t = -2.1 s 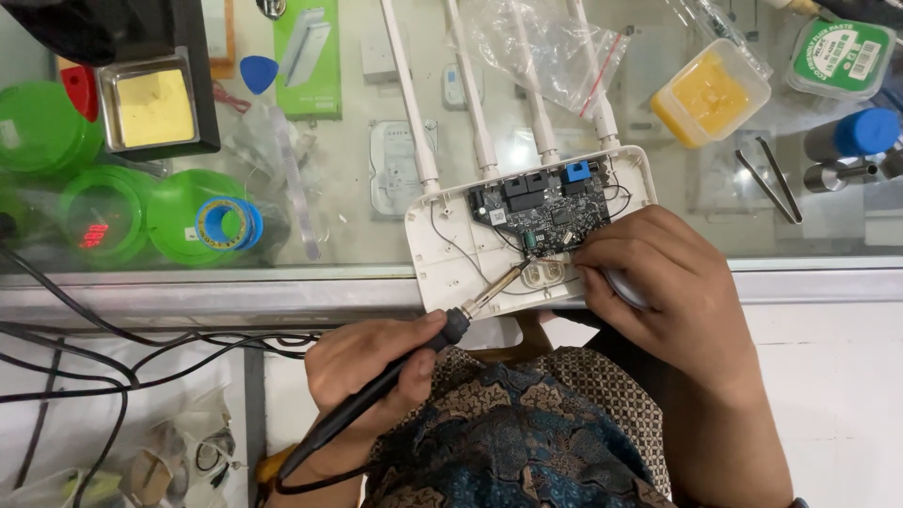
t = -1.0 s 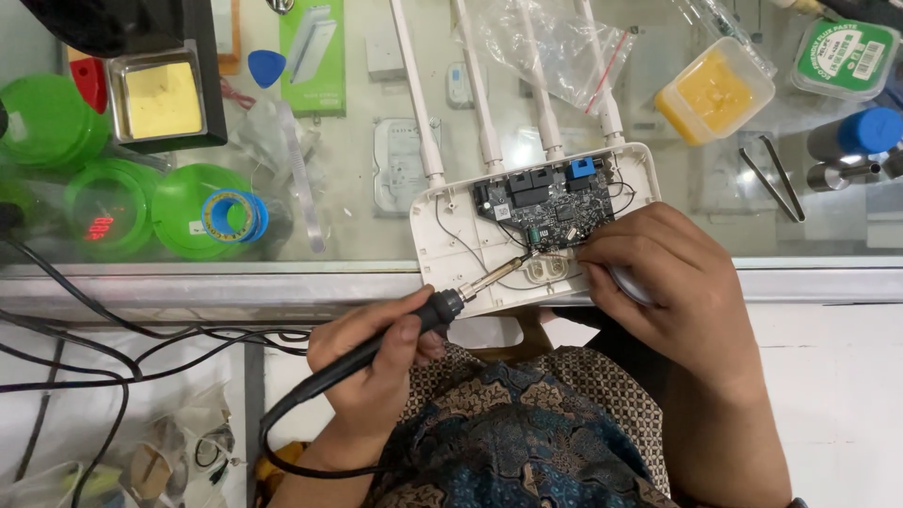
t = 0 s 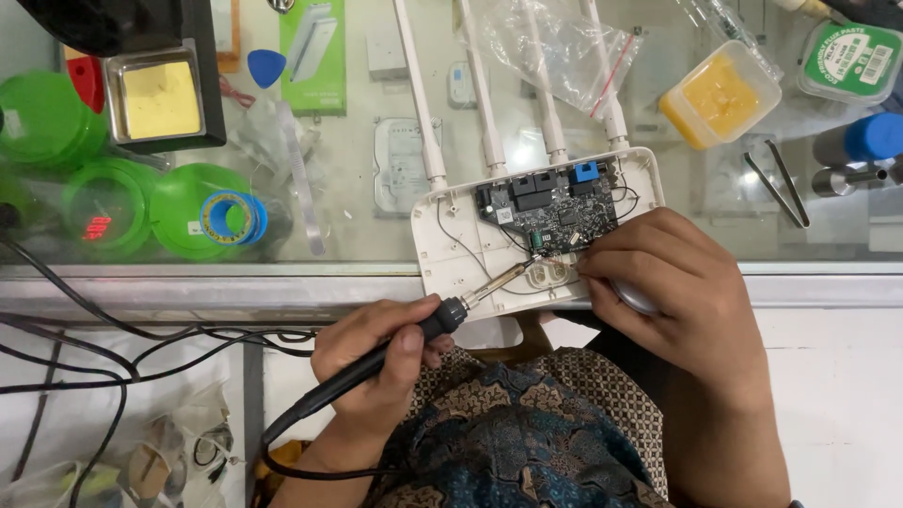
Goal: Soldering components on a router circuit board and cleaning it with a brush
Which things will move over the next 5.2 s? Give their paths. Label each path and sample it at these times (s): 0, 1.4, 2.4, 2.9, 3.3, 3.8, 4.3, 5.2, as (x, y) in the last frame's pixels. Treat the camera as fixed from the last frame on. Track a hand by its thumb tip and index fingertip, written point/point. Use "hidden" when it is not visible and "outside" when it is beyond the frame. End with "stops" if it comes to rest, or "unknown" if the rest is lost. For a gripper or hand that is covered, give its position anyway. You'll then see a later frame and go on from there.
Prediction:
black soldering iron: (415, 336) (395, 329) (414, 340) (399, 334) (409, 337) (432, 343) (438, 351) (460, 372)
white spool of desoldering wick: (635, 296) (651, 298) (638, 302) (661, 302) (670, 308) (660, 276) (657, 279) (654, 312)
left hand: (414, 325)/(431, 304) (386, 328)/(409, 299) (417, 327)/(441, 306) (389, 324)/(419, 305) (404, 324)/(432, 303) (431, 332)/(455, 309) (448, 337)/(467, 312) (482, 374)/(497, 345)
right hand: (581, 280)/(585, 271) (600, 267)/(596, 260) (602, 284)/(586, 273) (606, 280)/(599, 273) (628, 283)/(615, 272) (621, 281)/(605, 270) (617, 282)/(605, 271) (615, 291)/(606, 277)

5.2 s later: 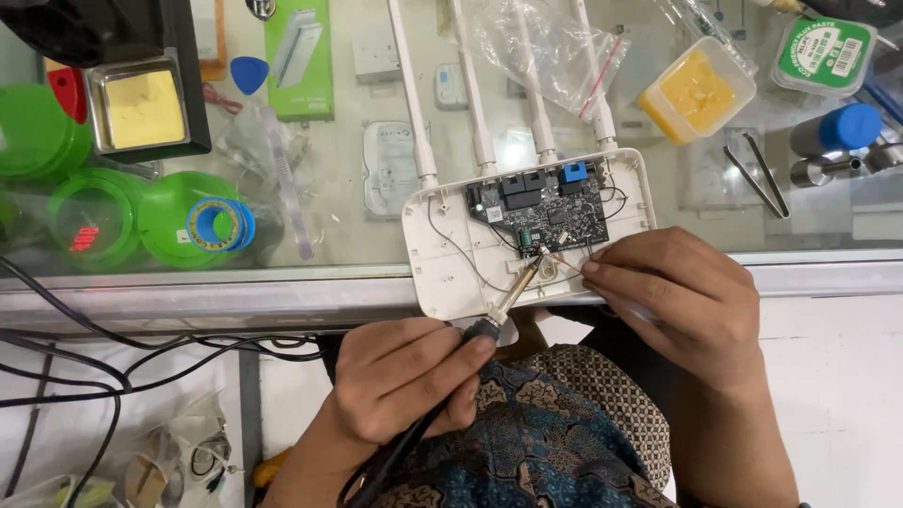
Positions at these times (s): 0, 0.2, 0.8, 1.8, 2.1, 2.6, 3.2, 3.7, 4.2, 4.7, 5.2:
black soldering iron: (451, 370) (458, 370) (456, 371) (446, 348) (451, 354) (444, 359) (442, 352) (439, 346) (436, 341) (440, 350) (440, 347)
white spool of desoldering wick: (639, 305) (638, 304) (642, 305) (656, 287) (657, 298) hidden hidden hidden hidden hidden hidden
left hand: (473, 371)/(487, 342) (479, 379)/(480, 336) (475, 371)/(497, 348) (457, 354)/(464, 312) (463, 358)/(467, 311) (465, 353)/(470, 329) (460, 346)/(464, 325) (455, 340)/(457, 315) (445, 339)/(452, 316) (458, 355)/(466, 329) (453, 348)/(464, 320)
right hand: (601, 285)/(592, 272) (601, 284)/(593, 272) (600, 289)/(591, 271) (620, 254)/(609, 253) (613, 269)/(612, 269) (597, 299)/(595, 290) (596, 294)/(593, 285) stops

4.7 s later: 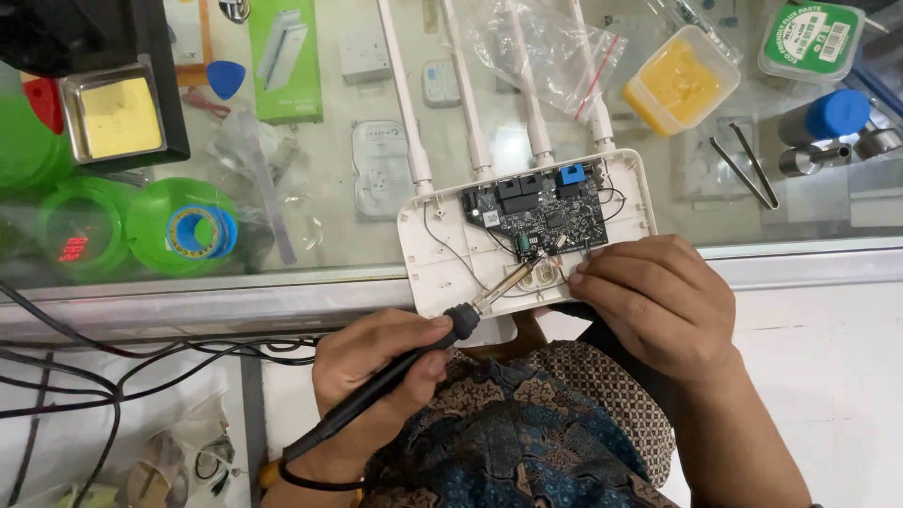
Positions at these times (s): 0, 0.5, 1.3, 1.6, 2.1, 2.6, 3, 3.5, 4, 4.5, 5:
black soldering iron: (420, 353) (420, 350) (420, 348) (421, 357) (419, 343) (406, 331) stops
white spool of desoldering wick: hidden hidden hidden hidden hidden hidden hidden (636, 291) (647, 277) (651, 267) (622, 211)
left hand: (438, 357)/(447, 331) (432, 351)/(444, 322) (427, 341)/(434, 314) (441, 357)/(447, 328) (418, 333)/(432, 314) (408, 323)/(423, 308) stops
right hand: (577, 288)/(575, 282) (572, 291)/(574, 282) (578, 291)/(575, 281) (579, 292)/(576, 282) (579, 288)/(573, 282) (579, 291)/(573, 281) (583, 292)/(573, 281) (594, 254)/(592, 260) (599, 258)/(648, 213) (621, 246)/(619, 234) (582, 203)/(590, 197)

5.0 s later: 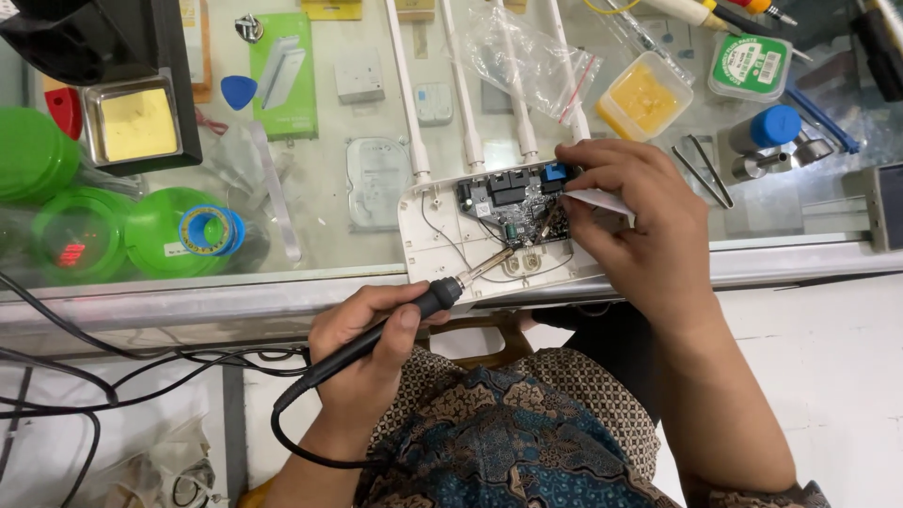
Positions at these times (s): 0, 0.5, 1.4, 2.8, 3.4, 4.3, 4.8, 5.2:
black soldering iron: (406, 316) (407, 315) (411, 320) (416, 326) (439, 347) (473, 351) (470, 353) (478, 357)
white spool of desoldering wick: (600, 203) (593, 203) (595, 201) (604, 201) (636, 242) (630, 318) (627, 318) (622, 316)
open white router with circuit board and antennas: (514, 229) (513, 227) (513, 229) (514, 228) (517, 226) (535, 235) stops
left hand: (414, 309)/(425, 291) (412, 309)/(424, 291) (415, 312)/(426, 297) (427, 325)/(435, 301) (445, 353)/(447, 316) (479, 367)/(477, 333) (476, 370)/(478, 337) (487, 378)/(490, 341)
right hand: (565, 198)/(571, 191) (562, 190)/(572, 187) (557, 193)/(573, 185) (565, 190)/(575, 185) (585, 235)/(592, 231) (589, 319)/(593, 306) (583, 312)/(589, 304) (582, 309)/(590, 304)

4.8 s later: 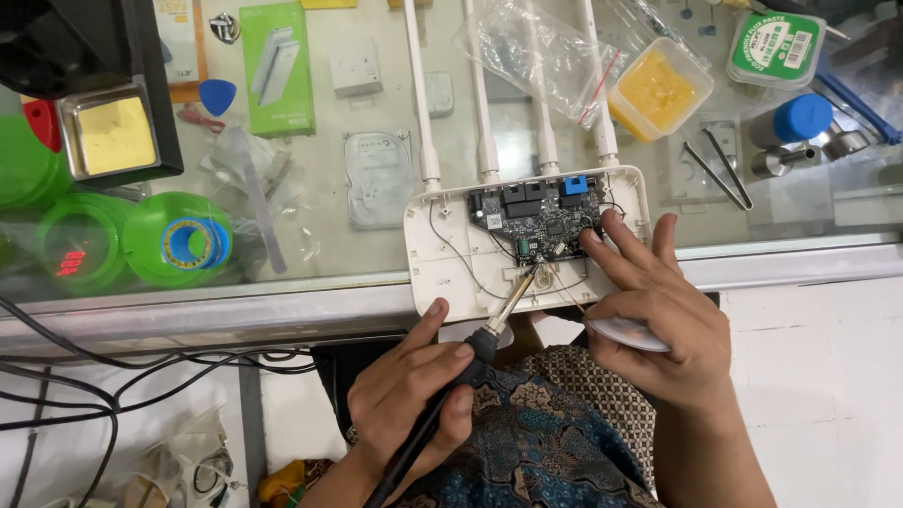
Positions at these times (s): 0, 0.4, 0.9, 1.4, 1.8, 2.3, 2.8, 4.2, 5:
black soldering iron: (459, 375) (468, 378) (490, 375) (486, 371) (480, 368) (479, 368) (469, 371) (458, 375) (434, 367)
left hand: (463, 395)/(467, 356) (477, 401)/(481, 360) (505, 403)/(511, 379) (503, 400)/(506, 381) (483, 401)/(502, 380) (481, 401)/(500, 378) (482, 403)/(484, 367) (459, 392)/(463, 362) (435, 363)/(443, 335)

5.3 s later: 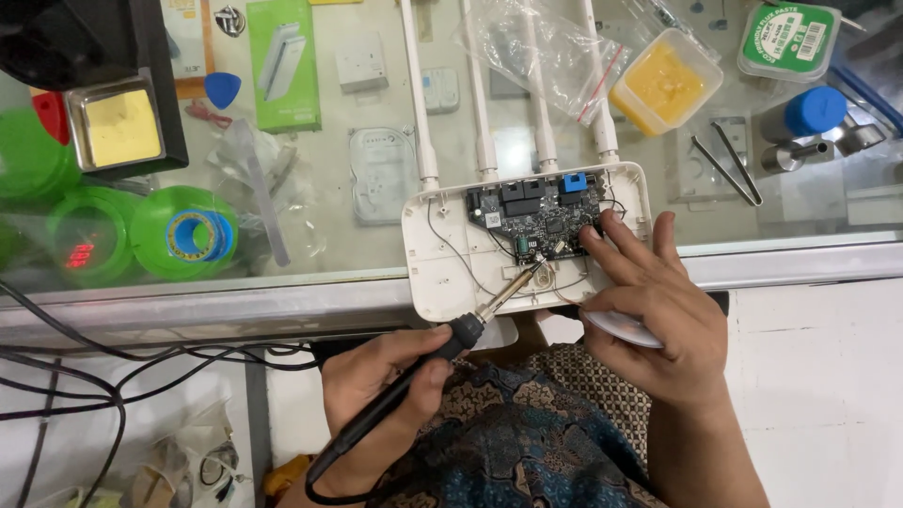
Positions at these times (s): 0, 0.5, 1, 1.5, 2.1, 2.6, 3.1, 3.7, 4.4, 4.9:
black soldering iron: (430, 363) (416, 343) (414, 332) (415, 334) (413, 336) (414, 344) (435, 326) (437, 321) (434, 321) (414, 324)
white spool of desoldering wick: (622, 329) (620, 327) (622, 329) (622, 328) (635, 323) (640, 280) (647, 255) (647, 235) (622, 232) (612, 222)
left hand: (440, 364)/(443, 335) (414, 336)/(430, 321) (402, 318)/(427, 310) (422, 329)/(428, 309) (409, 329)/(424, 311) (409, 363)/(412, 317) (444, 347)/(432, 310) (446, 343)/(434, 309) (449, 344)/(439, 304) (437, 343)/(422, 309)
right hand: (584, 315)/(590, 312) (581, 316)/(588, 312) (584, 314)/(588, 312) (581, 315)/(588, 311) (586, 314)/(600, 298) (594, 254)/(614, 248) (620, 225)/(631, 226) (624, 210)/(640, 213) (607, 203)/(591, 203) (581, 199)/(576, 199)

